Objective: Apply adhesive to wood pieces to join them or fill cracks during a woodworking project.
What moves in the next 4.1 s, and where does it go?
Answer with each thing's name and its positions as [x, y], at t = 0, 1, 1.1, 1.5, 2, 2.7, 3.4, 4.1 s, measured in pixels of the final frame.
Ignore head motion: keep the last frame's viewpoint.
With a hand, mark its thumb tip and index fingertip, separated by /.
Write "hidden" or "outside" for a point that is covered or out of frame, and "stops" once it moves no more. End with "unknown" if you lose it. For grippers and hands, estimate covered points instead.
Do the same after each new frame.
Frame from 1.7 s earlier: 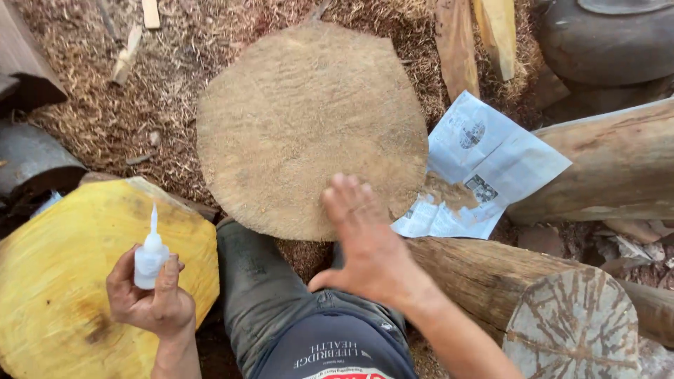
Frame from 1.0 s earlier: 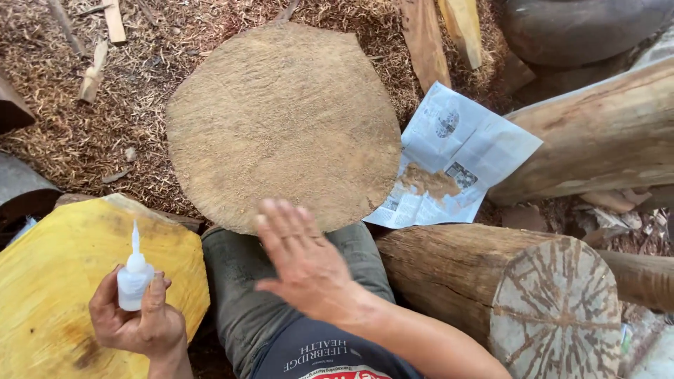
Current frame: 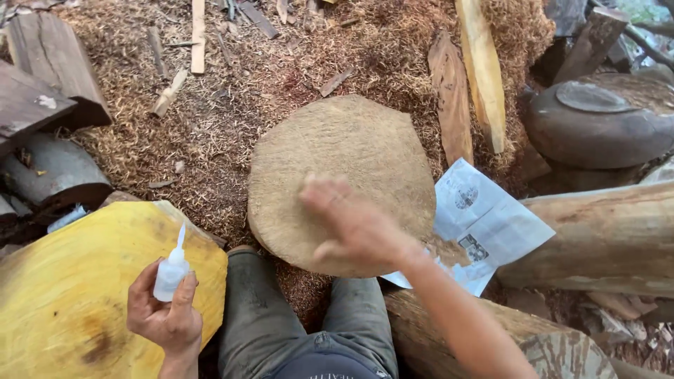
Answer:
small white glue bottle with nozzle: [172, 275] [156, 275] [161, 273] [148, 275] [150, 263] [146, 259] [151, 264] [349, 283]
left hand: [190, 275]/[161, 265] [172, 272]/[147, 264] [174, 272]/[149, 262] [162, 271]/[140, 263] [165, 267]/[143, 255] [161, 262]/[139, 253] [174, 265]/[153, 255] [358, 292]/[352, 264]
right hand: [311, 265]/[301, 194] [294, 205]/[305, 137] [257, 259]/[256, 177] [308, 172]/[329, 117] [366, 173]/[390, 123] [492, 188]/[499, 153] [540, 354]/[557, 313] [396, 374]/[398, 329]

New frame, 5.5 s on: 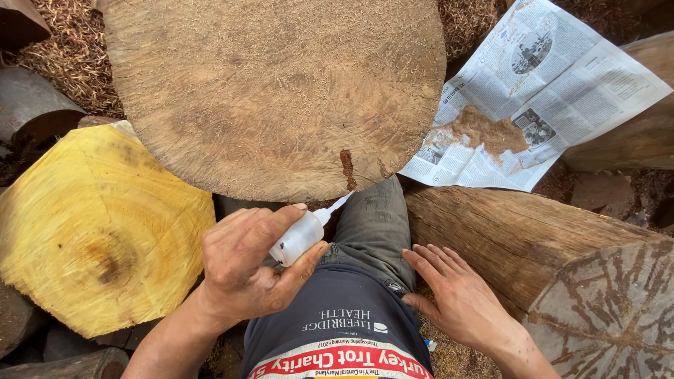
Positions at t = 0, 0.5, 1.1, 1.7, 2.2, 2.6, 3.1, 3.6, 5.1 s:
small white glue bottle with nozzle: [301, 235] [282, 181] [294, 177] [301, 193] [263, 202] [274, 204] [273, 190] [285, 235] [252, 254]
left hand: [320, 242]/[299, 206] [305, 188]/[276, 157] [315, 180]/[290, 150] [324, 203]/[299, 169] [283, 203]/[253, 171] [297, 205]/[266, 174] [297, 192]/[264, 164] [308, 238]/[278, 203] [275, 255]/[246, 223]

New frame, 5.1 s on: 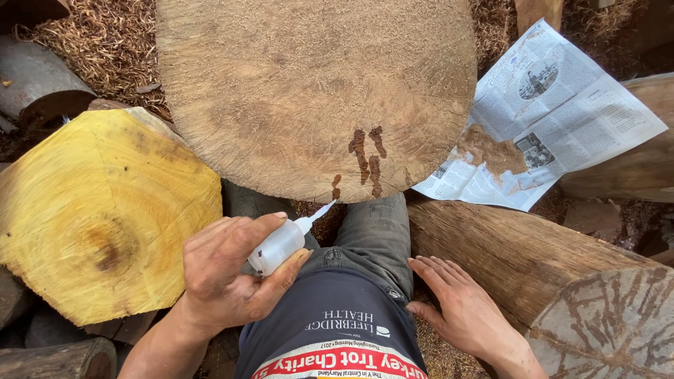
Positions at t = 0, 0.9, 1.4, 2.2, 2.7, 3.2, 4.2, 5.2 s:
small white glue bottle with nozzle: [280, 245] [296, 245] [264, 246] [255, 244] [255, 235] [226, 244] [196, 248] [166, 213]
left hand: [300, 249]/[279, 215] [316, 250]/[296, 216] [293, 252]/[268, 218] [278, 248]/[252, 214] [280, 236]/[252, 202] [252, 243]/[219, 212] [224, 248]/[188, 221] [187, 215]/[150, 193]
right hand: [409, 306]/[410, 256] [408, 306]/[411, 256] [409, 307]/[410, 256] [411, 304]/[413, 254] [411, 303]/[414, 253] [415, 307]/[415, 256] [416, 307]/[419, 258] [441, 286]/[452, 247]

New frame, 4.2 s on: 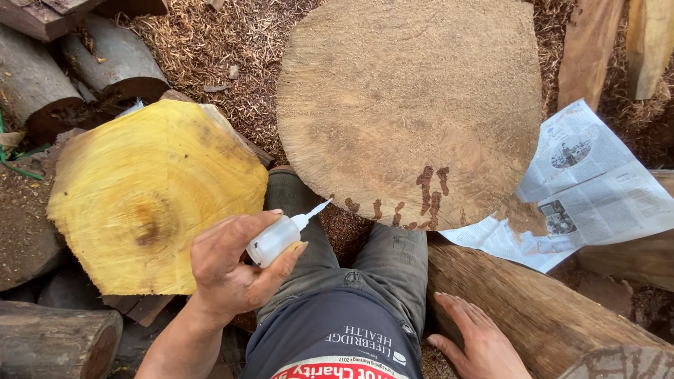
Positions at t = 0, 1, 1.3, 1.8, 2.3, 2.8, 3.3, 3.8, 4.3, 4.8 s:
small white glue bottle with nozzle: [277, 239] [244, 204] [242, 164] [258, 56] [197, 111] [122, 231] [190, 168] [189, 175] [187, 171] [247, 93]
left hand: [298, 243]/[277, 214] [260, 209]/[235, 184] [260, 173]/[234, 146] [261, 73]/[257, 51] [194, 126]/[195, 108] [121, 216]/[165, 212] [197, 181]/[184, 163] [197, 184]/[187, 168] [194, 179]/[181, 169] [253, 107]/[227, 84]
right hand: [431, 338]/[439, 292] [454, 323]/[468, 288] [515, 308]/[518, 287] [530, 308]/[545, 293] [400, 255]/[417, 169] [457, 170]/[478, 94] [445, 119]/[467, 57] [432, 107]/[458, 48] [411, 130]/[438, 57] [443, 128]/[469, 54]

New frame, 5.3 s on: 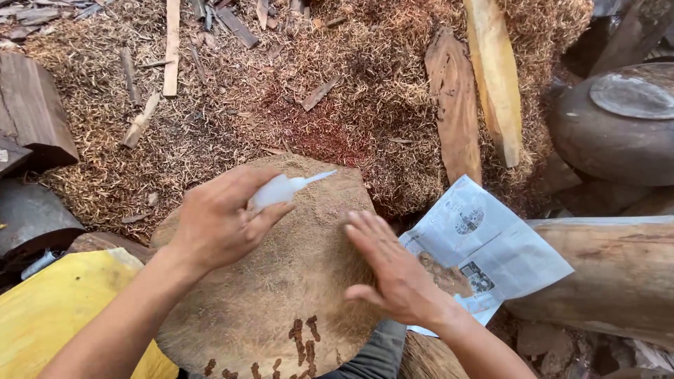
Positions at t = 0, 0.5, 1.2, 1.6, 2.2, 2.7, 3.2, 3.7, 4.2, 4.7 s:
small white glue bottle with nozzle: [274, 193] [315, 176] [312, 176] [307, 178] [240, 203] [159, 269] [170, 270] [149, 287] [176, 270] [268, 194]
left hand: [288, 203]/[277, 170] [326, 185]/[316, 166] [320, 186]/[306, 167] [315, 188]/[295, 177] [260, 213]/[240, 182] [180, 274]/[156, 244] [185, 281]/[163, 249] [166, 295]/[144, 266] [192, 282]/[170, 250] [281, 199]/[266, 178]
right hand: [343, 294]/[351, 222] [398, 277]/[403, 223] [400, 277]/[406, 228] [398, 277]/[404, 229] [324, 327]/[332, 241] [305, 290]/[326, 213] [314, 233]/[338, 170] [277, 240]/[298, 165] [293, 254]/[308, 180] [373, 293]/[381, 229]

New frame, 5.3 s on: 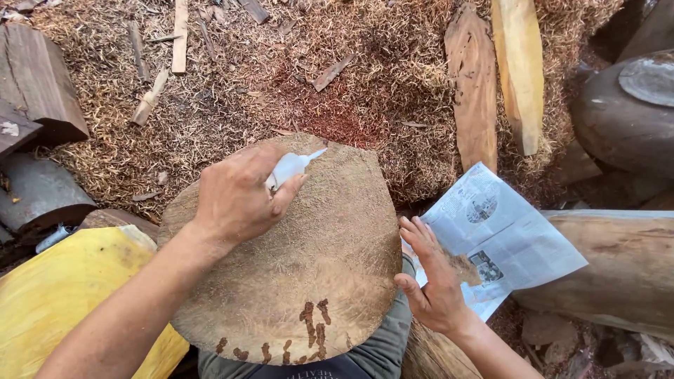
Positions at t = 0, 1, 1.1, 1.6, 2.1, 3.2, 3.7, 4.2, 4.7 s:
small white glue bottle with nozzle: [288, 171] [274, 158] [266, 155] [261, 155] [226, 168] [187, 242] [181, 258] [138, 273] [131, 277]
left hand: [300, 175]/[286, 151] [287, 163]/[272, 146] [279, 160]/[264, 147] [274, 161]/[258, 150] [245, 172]/[228, 154] [207, 249]/[187, 219] [197, 264]/[174, 237] [153, 276]/[133, 252] [144, 278]/[126, 257]
right hand: [395, 277]/[405, 230] [393, 272]/[404, 225] [394, 272]/[404, 224] [395, 269]/[406, 223] [370, 283]/[382, 220] [315, 225]/[345, 162] [286, 246]/[304, 170] [267, 241]/[283, 166] [254, 228]/[271, 148]

